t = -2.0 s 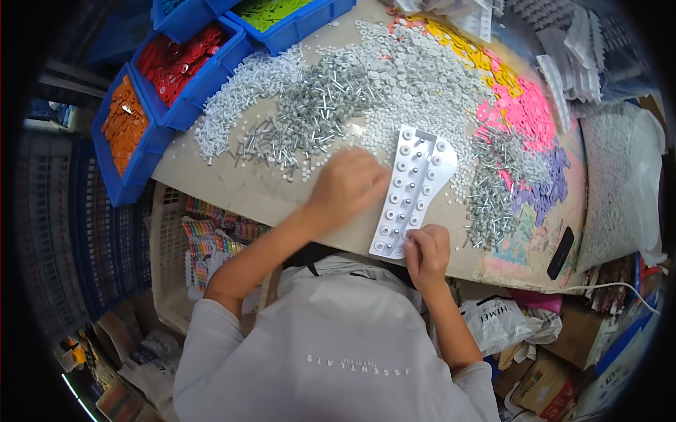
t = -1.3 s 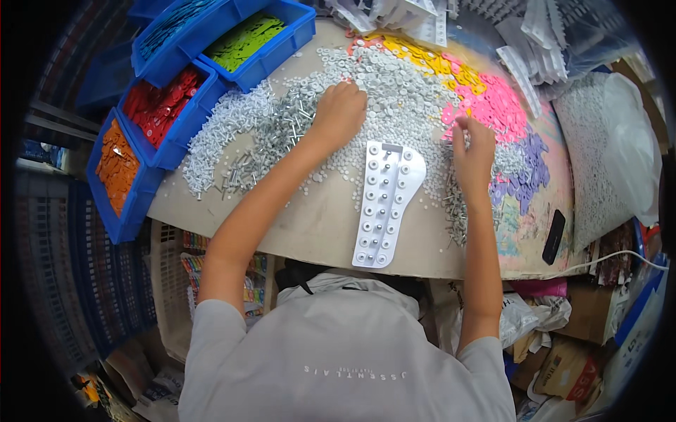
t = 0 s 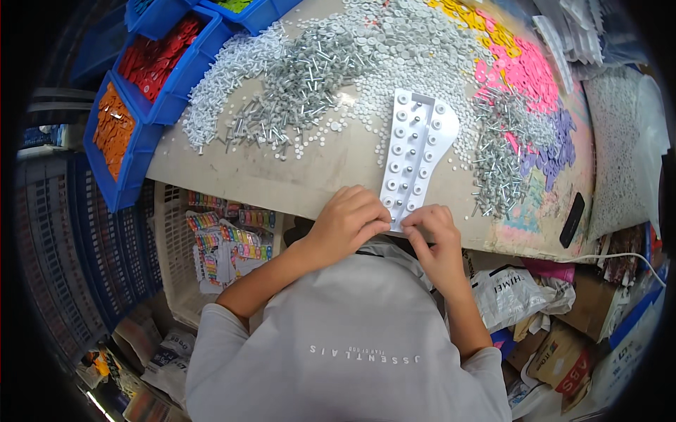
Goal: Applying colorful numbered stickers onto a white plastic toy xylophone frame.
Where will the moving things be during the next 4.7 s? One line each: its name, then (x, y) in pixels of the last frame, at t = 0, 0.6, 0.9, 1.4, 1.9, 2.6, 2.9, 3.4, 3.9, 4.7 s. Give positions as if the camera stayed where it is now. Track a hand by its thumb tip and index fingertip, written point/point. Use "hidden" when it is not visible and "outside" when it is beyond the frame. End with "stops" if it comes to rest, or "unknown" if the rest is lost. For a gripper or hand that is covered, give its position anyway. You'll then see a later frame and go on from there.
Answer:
red xylophone key: hidden hidden hidden hidden hidden hidden hidden (223, 42) (420, 115) (411, 119)
orange xylophone key: hidden hidden hidden hidden hidden hidden (121, 148) (116, 155) (252, 84) (422, 105)
left hand: (386, 227)/(382, 221) (387, 221)/(381, 215) (385, 225)/(385, 214) (377, 204)/(376, 198) (248, 152)/(242, 139) (145, 141)/(142, 155) (120, 140)/(126, 146) (107, 150)/(111, 147) (241, 94)/(244, 94) (409, 98)/(408, 93)
right hand: (409, 230)/(410, 226) (409, 222)/(415, 221) (410, 221)/(416, 222) (414, 218)/(419, 214) (382, 115)/(377, 99) (208, 36)/(214, 30) (206, 40)/(218, 24) (231, 46)/(233, 44) (434, 115)/(440, 112) (414, 117)/(444, 85)

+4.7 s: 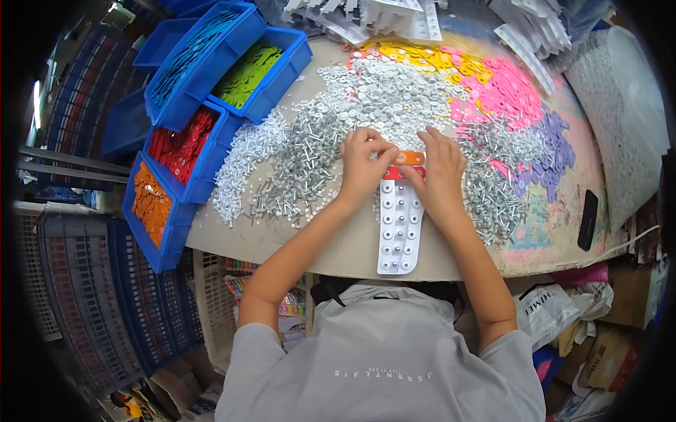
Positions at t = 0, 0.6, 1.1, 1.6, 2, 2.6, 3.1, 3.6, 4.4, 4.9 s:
green xylophone key: hidden hidden hidden hidden (241, 65) (368, 137) (411, 197) (400, 202) stops
blue xylophone key: hidden hidden hidden hidden (166, 82) (165, 80) (333, 145) (399, 187) stops
left hand: (395, 155)/(394, 150) (254, 67)/(239, 58) (194, 77)/(191, 78) (176, 72)/(181, 74) (166, 75)/(171, 72) (159, 85)/(159, 78) (320, 143)/(322, 147) (388, 183)/(380, 179) (349, 93)/(350, 90) (345, 55)/(348, 50)
right hand: (403, 171)/(422, 135) (410, 170)/(423, 134) (302, 111)/(294, 87) (268, 96)/(269, 78) (244, 75)/(251, 74) (391, 129)/(383, 130) (426, 198)/(430, 196) (406, 202)/(419, 187) (406, 203)/(425, 179) (436, 197)/(440, 199)

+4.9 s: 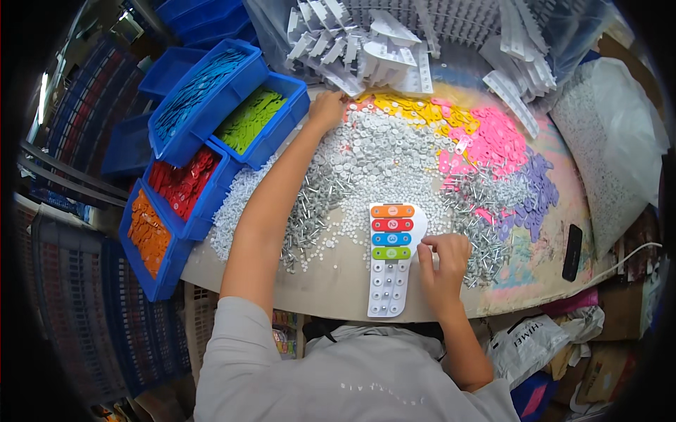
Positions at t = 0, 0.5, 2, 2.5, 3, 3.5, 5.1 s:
salmon xylophone key: hidden (342, 106) (366, 246) (368, 243) (373, 255) (396, 265) (390, 265)
pink xylophone key: hidden hidden (449, 219) (409, 269) (387, 280) (389, 279) (388, 292)
left hand: (340, 103)/(343, 98) (341, 111)/(337, 114) (362, 244)/(367, 243) (362, 243)/(372, 245) (366, 255)/(369, 254) (390, 267)/(386, 260) (382, 292)/(369, 265)
right hand: (423, 245)/(427, 246) (454, 173)/(458, 170) (463, 218)/(464, 220) (427, 265)/(425, 265) (398, 278)/(403, 275) (398, 279)/(409, 274) (403, 289)/(412, 294)

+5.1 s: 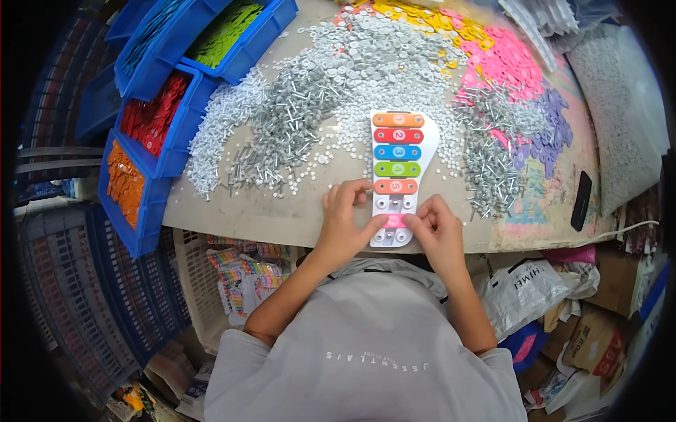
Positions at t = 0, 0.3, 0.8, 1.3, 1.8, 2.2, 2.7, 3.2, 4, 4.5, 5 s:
yellow xylophone key: hidden hidden hidden (465, 81) (389, 236) (391, 222) (395, 205) stops
left hand: (384, 220)/(369, 187) (369, 221)/(354, 195) (360, 204)/(359, 201) (360, 205)/(360, 199) (405, 241)/(410, 218) (388, 219)/(378, 225) (385, 200)/(375, 197) (373, 219)/(357, 199) (384, 245)/(368, 203) (389, 243)/(372, 200) (389, 236)/(375, 198)
right hand: (408, 216)/(419, 223) (440, 182)/(446, 186) (448, 69)/(463, 70) (481, 85)/(481, 87) (409, 231)/(411, 217) (402, 232)/(404, 223) (411, 202)/(416, 199) (466, 168)/(468, 172) (516, 161)/(521, 164) (515, 159)/(523, 163) (529, 166)/(529, 171)

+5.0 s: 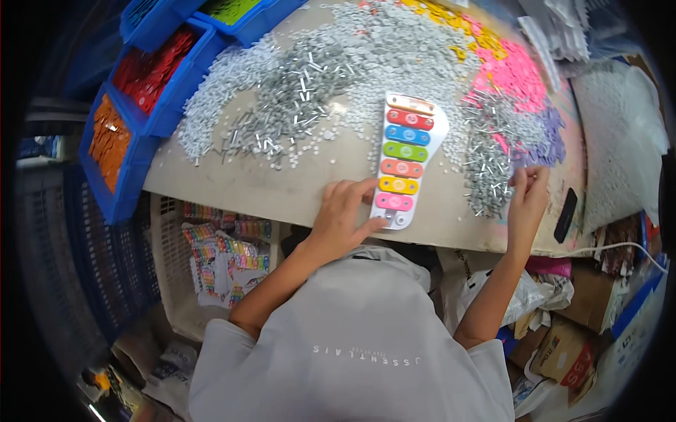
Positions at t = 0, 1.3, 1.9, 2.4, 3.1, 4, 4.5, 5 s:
purple xylophone key: (521, 162) (389, 219) stops
small white plastic pin: hidden hidden hidden hidden (213, 134) (395, 99) stops
small white plastic pin: hidden hidden hidden hidden (512, 191) (434, 109) (426, 109) (425, 109)
left hand: (385, 222)/(376, 181) (234, 149)/(233, 151) (198, 148)/(196, 147) (202, 149)/(200, 148) (219, 135)/(218, 130) (392, 96)/(393, 98) (404, 98)/(388, 108) (398, 102)/(385, 104)
right hand: (525, 171)/(524, 176) (423, 199)/(421, 202) (423, 201)/(421, 204) (524, 196)/(524, 194) (510, 193)/(509, 195) (438, 104)/(436, 112) (431, 105)/(438, 120) (425, 106)/(435, 120)

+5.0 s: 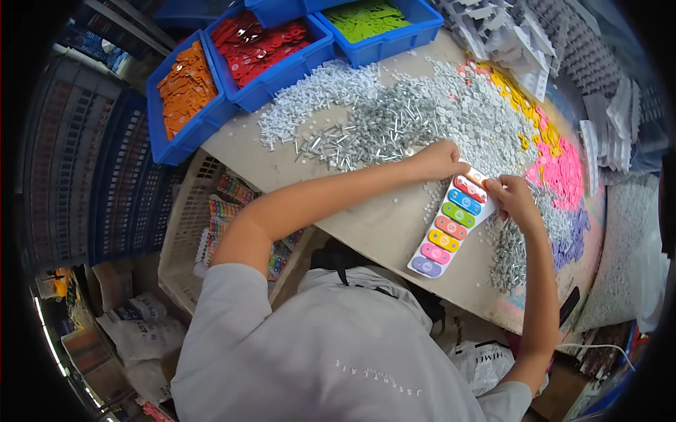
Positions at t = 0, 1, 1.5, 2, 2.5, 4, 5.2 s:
small white plastic pin: hidden hidden (320, 151) (394, 214) (390, 208) (425, 206) (462, 183)
small white plastic pin: hidden hidden hidden hidden hidden (529, 246) (486, 199)
left hand: (467, 170)/(455, 167) (283, 134)/(281, 131) (322, 153)/(321, 149) (391, 215)/(390, 213) (390, 208)/(388, 207) (419, 207)/(420, 204) (463, 180)/(462, 182)
right hand: (487, 182)/(490, 197) (529, 269)/(534, 261) (528, 267)/(528, 259) (523, 238)/(527, 231) (515, 271)/(519, 264) (524, 251)/(521, 256) (489, 200)/(497, 198)

